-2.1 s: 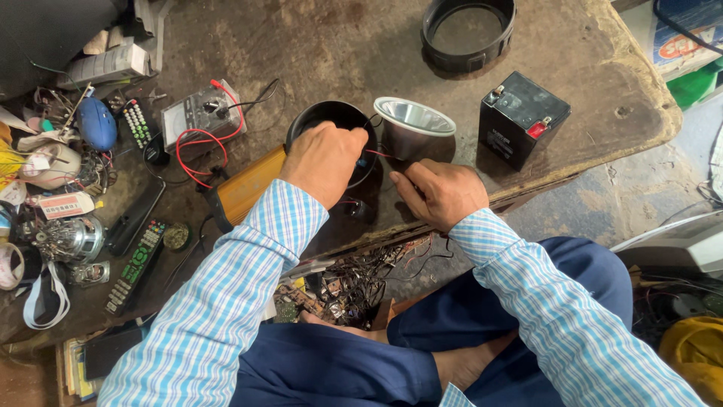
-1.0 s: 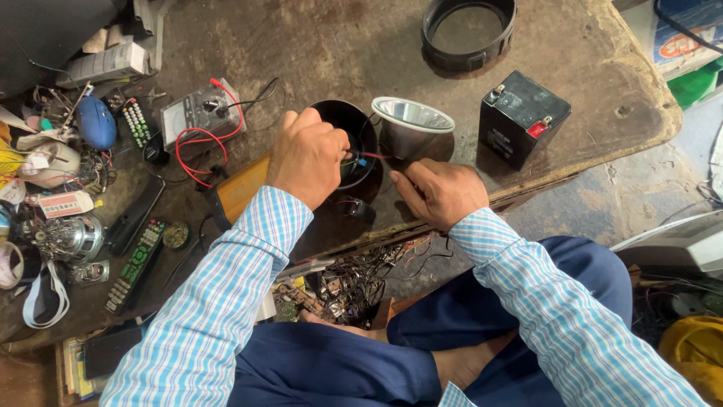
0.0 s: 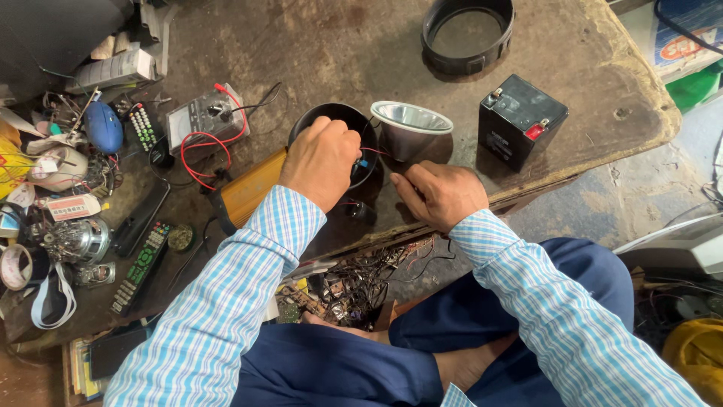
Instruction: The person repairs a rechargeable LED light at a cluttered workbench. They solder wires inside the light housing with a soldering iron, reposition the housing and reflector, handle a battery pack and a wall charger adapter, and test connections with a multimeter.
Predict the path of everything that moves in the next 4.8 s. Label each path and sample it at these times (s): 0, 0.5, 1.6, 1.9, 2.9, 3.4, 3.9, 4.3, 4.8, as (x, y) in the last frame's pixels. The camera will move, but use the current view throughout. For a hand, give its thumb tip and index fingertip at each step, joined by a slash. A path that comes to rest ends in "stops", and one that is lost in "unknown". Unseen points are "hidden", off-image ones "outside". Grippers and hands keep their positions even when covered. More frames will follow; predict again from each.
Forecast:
left hand: (358, 151)/(351, 153) (365, 149)/(354, 154) (320, 141)/(326, 135) (331, 140)/(328, 143) (353, 150)/(345, 153) (348, 148)/(346, 150) (351, 147)/(347, 149) (349, 150)/(349, 153) (213, 162)/(170, 131)
right hand: (395, 179)/(421, 190) (396, 179)/(421, 190) (390, 180)/(416, 191) (391, 179)/(416, 190) (391, 179)/(416, 190) (390, 180)/(415, 191) (390, 180)/(415, 190) (392, 180)/(415, 189) (376, 183)/(399, 193)

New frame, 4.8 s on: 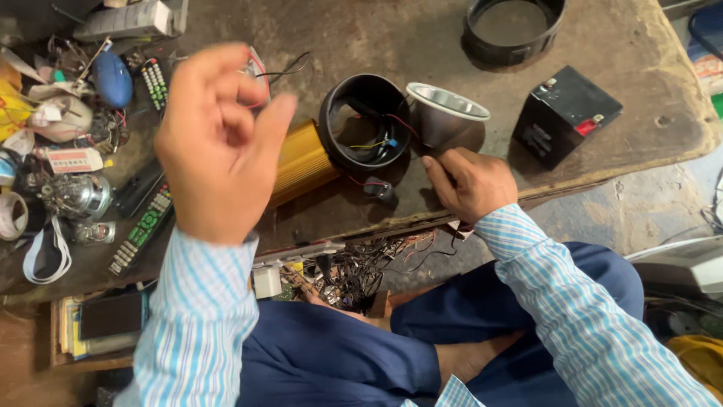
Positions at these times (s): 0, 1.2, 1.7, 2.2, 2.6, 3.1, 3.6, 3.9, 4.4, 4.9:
left hand: (281, 110)/(241, 68) (208, 281)/(213, 271) (152, 294)/(179, 286) (222, 300)/(244, 287) (213, 303)/(232, 287) (478, 298)/(484, 291) (417, 255)/(413, 253) (367, 254)/(361, 256) (301, 253)/(294, 258) (185, 247)/(175, 256)
right hand: (425, 160)/(448, 174) (310, 138)/(307, 130) (296, 145)/(296, 137) (452, 219)/(465, 224) (526, 312)/(537, 335) (498, 238)/(519, 262) (486, 224)/(498, 243) (487, 221)/(498, 238) (488, 221)/(497, 238) (481, 253)/(498, 272)

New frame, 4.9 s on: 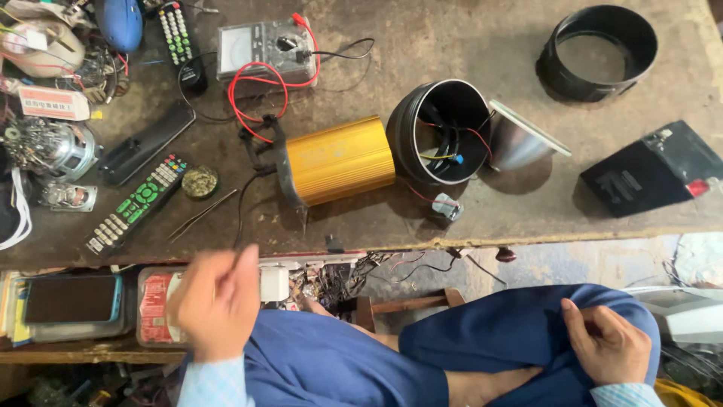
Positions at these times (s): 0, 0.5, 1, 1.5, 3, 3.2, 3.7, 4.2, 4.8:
white charger adapter with black cable: (273, 284) (273, 284) (273, 284) hidden (269, 277) (279, 300) (490, 328) (494, 312) (497, 296)
left hand: (249, 253)/(236, 263) (299, 216)/(223, 146) (199, 197)/(159, 183) (198, 214)/(190, 207) (256, 329)/(239, 328) (262, 354)/(240, 350) outside (234, 182)/(224, 158) (262, 172)/(253, 149)
right hand: (565, 301)/(583, 324) (476, 259)/(496, 239) (436, 172)/(428, 156) (311, 262)/(298, 257) (374, 386)/(403, 381) (381, 384)/(404, 375) outside/(448, 348) (685, 370)/(602, 298) (468, 284)/(447, 244)

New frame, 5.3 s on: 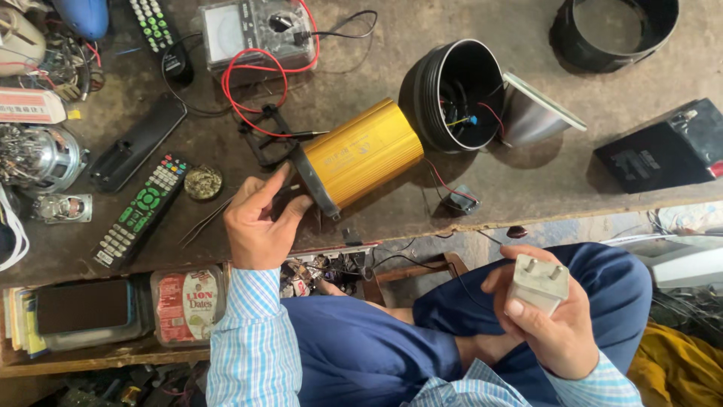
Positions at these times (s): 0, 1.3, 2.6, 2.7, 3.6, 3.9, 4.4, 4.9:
gold ribbed flashlight body: (358, 155) (401, 167) (401, 167) (401, 167) (401, 167) (401, 167) (380, 155) (411, 126)
black flashlight head housing with wires: (453, 97) (453, 97) (453, 97) (453, 97) (453, 97) (453, 97) (453, 97) (472, 72)
silver cone reflector: (535, 113) (535, 113) (535, 113) (535, 113) (535, 113) (535, 113) (530, 100) (527, 13)
white charger adapter with black cable: (538, 286) (594, 221) (405, 234) (375, 231) (324, 278) (294, 199) (305, 185) (336, 156)
left hand: (304, 196)/(283, 163) (604, 249)/(578, 204) (378, 232)/(445, 213) (336, 229)/(406, 201) (274, 288)/(321, 201) (275, 182)/(293, 148) (290, 174)/(301, 143) (318, 144)/(330, 118)
right hand: (513, 304)/(506, 251) (631, 251)/(586, 193) (640, 238)/(623, 220) (688, 218)/(670, 202) outside (520, 248)/(472, 236) (536, 120)/(576, 86) (564, 53)/outside

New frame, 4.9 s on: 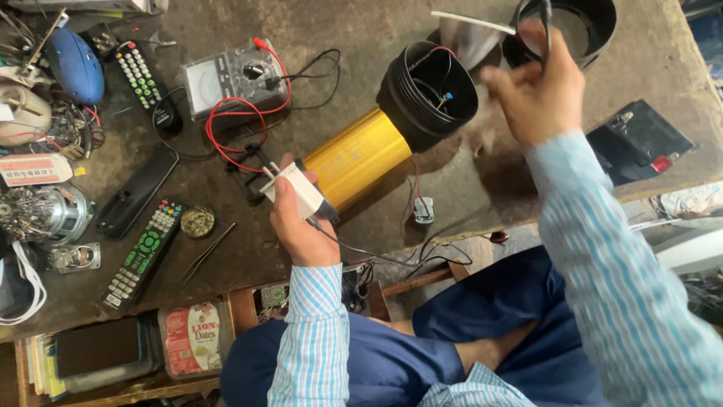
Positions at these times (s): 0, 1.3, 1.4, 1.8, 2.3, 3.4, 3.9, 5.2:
gold ribbed flashlight body: (354, 161) (360, 162) (360, 162) (356, 165) (349, 174) (364, 150) (373, 148) (373, 150)
black flashlight head housing with wires: (428, 95) (422, 78) stops
small black battery pack: (423, 210) (473, 149) (433, 152) stops
white charger adapter with black cable: (295, 192) (299, 195) (296, 196) (274, 202) (255, 234) (316, 253) (323, 251) (281, 330)
left hand: (275, 185)/(290, 158) (281, 187)/(306, 164) (275, 190)/(308, 173) (257, 191)/(280, 180) (225, 241)/(267, 212) (351, 265)/(326, 227) (354, 264)/(324, 235) (290, 355)/(266, 296)
right hand: (485, 80)/(521, 30) (479, 163)/(535, 91) (491, 163)/(529, 120) (377, 216)/(428, 161) (372, 212)/(397, 161) (424, 118)/(414, 72) (316, 123)/(313, 110) (499, 271)/(498, 242)

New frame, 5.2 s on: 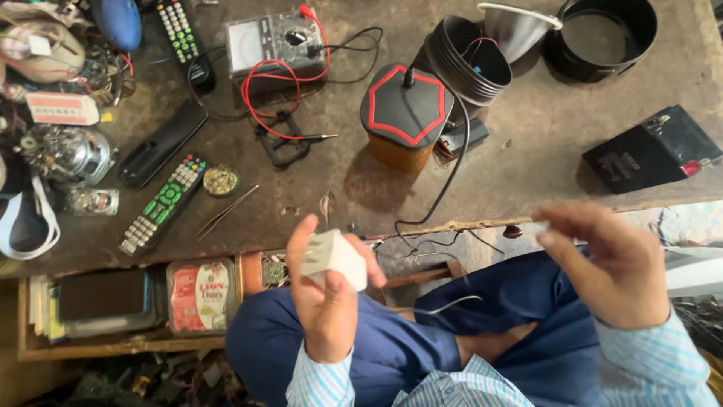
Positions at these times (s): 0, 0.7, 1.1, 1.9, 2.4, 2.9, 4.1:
gold ribbed flashlight body: (404, 122) (404, 122) (404, 122) (404, 122) (404, 122) (404, 122) (373, 150)
white charger adapter with black cable: (334, 262) (312, 287) (310, 278) (305, 285) (308, 277) hidden (370, 240)
left hand: (345, 284)/(320, 231) (331, 295)/(303, 290) (325, 288)/(296, 287) (327, 298)/(293, 295) (327, 291)/(295, 284) (485, 160)/(413, 118) (408, 192)/(411, 97)
right hand: (543, 237)/(546, 209) (546, 294)/(556, 295) (544, 293)/(553, 293) (558, 304)/(568, 303) (557, 303)/(569, 303) (589, 276)/(598, 260) (469, 160)/(480, 129)

